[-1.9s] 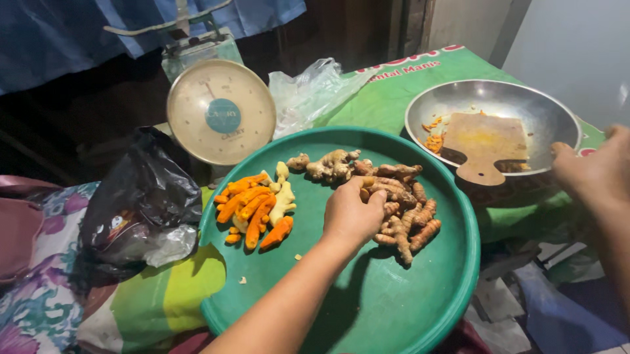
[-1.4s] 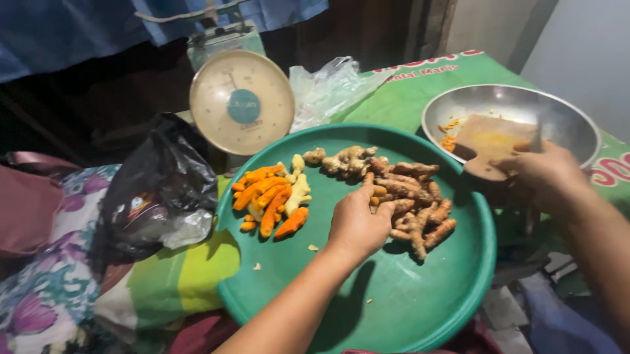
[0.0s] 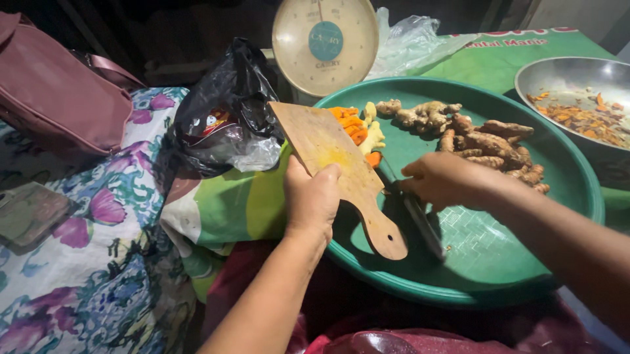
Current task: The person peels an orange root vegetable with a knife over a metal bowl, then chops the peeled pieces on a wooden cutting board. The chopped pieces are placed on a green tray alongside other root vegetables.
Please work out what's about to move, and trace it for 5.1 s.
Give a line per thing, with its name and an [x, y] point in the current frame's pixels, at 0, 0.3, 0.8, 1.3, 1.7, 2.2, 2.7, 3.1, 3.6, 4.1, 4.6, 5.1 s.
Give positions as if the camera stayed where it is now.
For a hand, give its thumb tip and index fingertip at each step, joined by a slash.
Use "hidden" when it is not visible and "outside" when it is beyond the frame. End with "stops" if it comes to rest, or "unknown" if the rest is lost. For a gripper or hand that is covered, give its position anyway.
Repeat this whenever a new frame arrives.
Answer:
wooden cutting board: [337, 165] [336, 164] [336, 160] [337, 160] [313, 145] [296, 154] [318, 162] [365, 182] [379, 192] [398, 202] [388, 196] [381, 197]
kitchen knife with pale handle: [411, 206] [404, 197] [404, 197] [404, 197] [404, 197] [404, 197] [404, 197] [404, 197] [437, 183] [464, 140] [433, 146] [393, 162]
pile of unpeeled turmeric and ginger roots: [477, 146] [475, 139] [478, 140] [517, 148] [511, 158] stops
pile of peeled turmeric and ginger: [358, 130] [358, 130] [358, 130] [358, 130] [358, 130] [357, 121] [399, 108] [396, 112] [403, 116] stops
peeled orange turmeric root: [373, 159] [373, 159] [373, 159] [373, 159] [373, 159] [383, 155] [392, 151] [399, 148] [407, 155] [407, 155] [406, 150] [357, 150]
left hand: [336, 166]/[325, 146] [337, 165]/[326, 144] [334, 162]/[326, 142] [336, 160]/[327, 142] [312, 149]/[296, 126] [294, 156]/[275, 138] [313, 163]/[301, 144] [360, 176]/[319, 141] [375, 203]/[320, 165] [392, 232]/[388, 176] [394, 237]/[392, 185] [377, 151]/[365, 155]
right hand: [404, 184]/[408, 186] [386, 126]/[379, 107] [393, 123]/[386, 111] [441, 128]/[434, 120] [385, 130]/[388, 104] [340, 170]/[320, 139] [365, 137]/[365, 128] [398, 138]/[403, 127] [423, 187]/[420, 173] [444, 160]/[462, 131] [417, 166]/[434, 154] [382, 172]/[379, 169]

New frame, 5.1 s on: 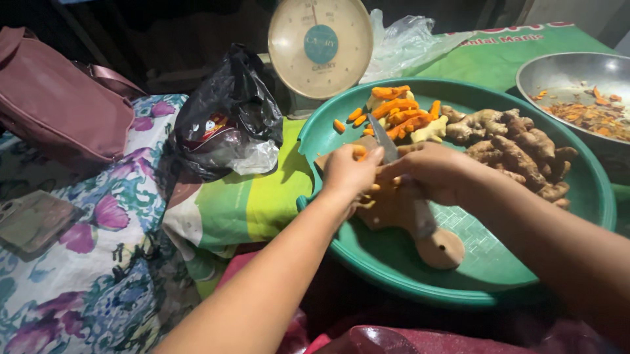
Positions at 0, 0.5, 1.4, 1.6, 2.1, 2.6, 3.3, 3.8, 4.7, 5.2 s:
kitchen knife with pale handle: [396, 163] [418, 176] [383, 161] [381, 155] [377, 165] [402, 195] [384, 180] [376, 156] [369, 183] [367, 174]
left hand: [379, 153]/[368, 158] [352, 167]/[347, 162] [359, 169]/[358, 159] [361, 171]/[357, 161] [360, 172]/[358, 159] [361, 168]/[356, 161] [359, 169]/[350, 159] [362, 170]/[353, 162] [351, 166]/[348, 164] [355, 169]/[347, 166]
right hand: [385, 174]/[382, 171] [420, 187]/[406, 152] [419, 230]/[390, 168] [408, 212]/[388, 166] [402, 202]/[374, 159] [415, 221]/[393, 178] [410, 206]/[383, 166] [406, 214]/[380, 166] [405, 207]/[378, 172] [399, 205]/[380, 171]

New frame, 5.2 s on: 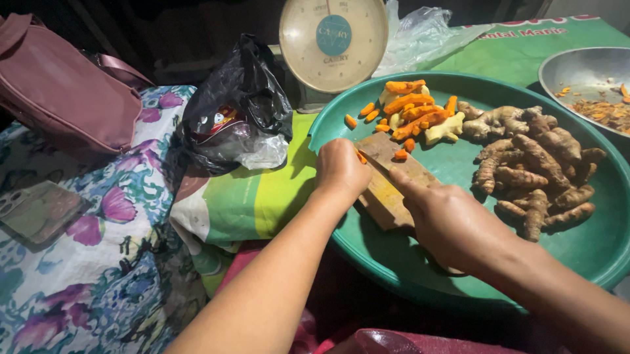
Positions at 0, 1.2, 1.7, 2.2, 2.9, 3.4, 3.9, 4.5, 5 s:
kitchen knife with pale handle: [398, 181] [376, 171] [395, 169] [386, 182] [377, 173] [407, 192] [418, 144] [397, 133] [378, 108]
handful of orange turmeric slices: [403, 153] [403, 153] [403, 153] [403, 153] [403, 153] [403, 153] [389, 151] [380, 144] [356, 120]
left hand: [362, 164]/[354, 161] [371, 162]/[355, 160] [361, 161]/[352, 158] [358, 164]/[353, 162] [369, 162]/[357, 166] [363, 163]/[353, 154] [388, 170]/[371, 151] [377, 152]/[366, 141] [362, 133]/[352, 117]
right hand: [410, 203]/[389, 167] [385, 193]/[370, 157] [410, 190]/[395, 159] [409, 217]/[383, 169] [378, 197]/[366, 172] [408, 201]/[401, 181] [410, 163]/[416, 149] [390, 151]/[401, 139] [374, 133]/[376, 117]

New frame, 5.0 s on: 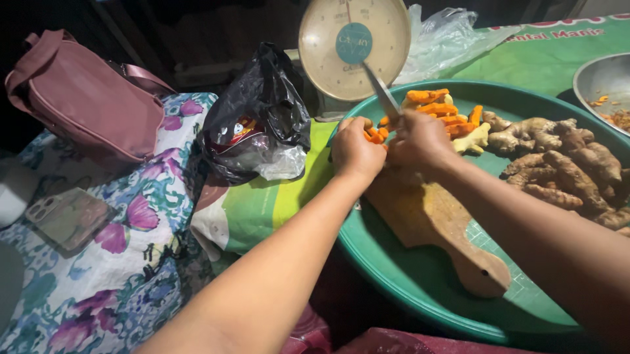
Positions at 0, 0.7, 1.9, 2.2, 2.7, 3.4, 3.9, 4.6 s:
kitchen knife with pale handle: [398, 118] [488, 123] [426, 204] [418, 207] [432, 204] [425, 209] [411, 201] [431, 210]
peeled orange turmeric root: [456, 130] [447, 151] [394, 177] [394, 178] [391, 180] stops
left hand: [380, 143]/[371, 127] [404, 156]/[394, 134] [394, 187]/[390, 180] [398, 187]/[390, 183] [389, 195]/[384, 181] [390, 197]/[385, 186] [386, 202]/[385, 188] [384, 200]/[380, 189]
right hand: [394, 143]/[396, 126] [467, 133]/[476, 137] [451, 244]/[426, 196] [433, 220]/[412, 187] [452, 240]/[434, 197] [455, 256]/[424, 199] [434, 238]/[404, 190] [445, 230]/[425, 200]

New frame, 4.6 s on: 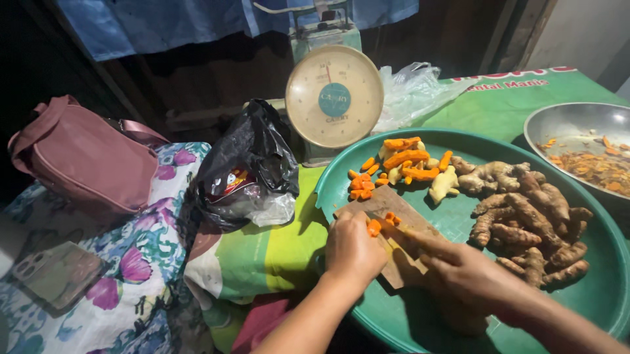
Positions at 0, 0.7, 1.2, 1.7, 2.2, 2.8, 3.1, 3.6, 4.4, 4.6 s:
kitchen knife with pale handle: [413, 246] [407, 246] [397, 239] [410, 259] [415, 244] [404, 244] [398, 236] [395, 235] [396, 230] [394, 227]
peeled orange turmeric root: [373, 227] [378, 225] [376, 225] [373, 224] [374, 218] [378, 218] [378, 217] [376, 218] [380, 215] [380, 213]
left hand: [370, 238]/[365, 228] [371, 230]/[372, 224] [371, 232]/[371, 226] [371, 229]/[369, 225] [373, 226]/[370, 218] [373, 231]/[373, 222] [373, 230]/[372, 223] [376, 231]/[371, 218] stops
right hand: [427, 265]/[407, 236] [433, 284]/[404, 236] [413, 273]/[387, 226] [425, 279]/[400, 247] [430, 273]/[409, 227] [430, 283]/[401, 231] [418, 270]/[395, 225] [415, 262]/[390, 225] [415, 261]/[391, 221] [410, 258]/[388, 218]

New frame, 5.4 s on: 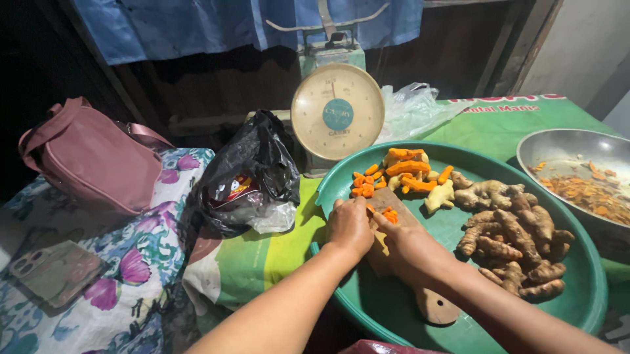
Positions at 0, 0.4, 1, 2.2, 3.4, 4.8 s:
wooden cutting board: [397, 244] [397, 244] [397, 244] [397, 244] [371, 233] [370, 232]
kitchen knife with pale handle: [379, 219] [382, 214] [378, 207] [377, 209] [402, 231] [415, 208]
peeled orange turmeric root: [369, 208] [374, 204] [372, 193] [370, 194] [351, 190] [350, 191]
left hand: [372, 221]/[364, 210] [369, 216]/[367, 202] [369, 204]/[370, 196] [368, 209]/[369, 198] [350, 190]/[351, 200] [357, 195]/[354, 190]
right hand: [388, 249]/[372, 210] [389, 250]/[379, 206] [383, 245]/[376, 201] [385, 235]/[376, 207] [398, 251]/[407, 254] [397, 219]/[411, 233]

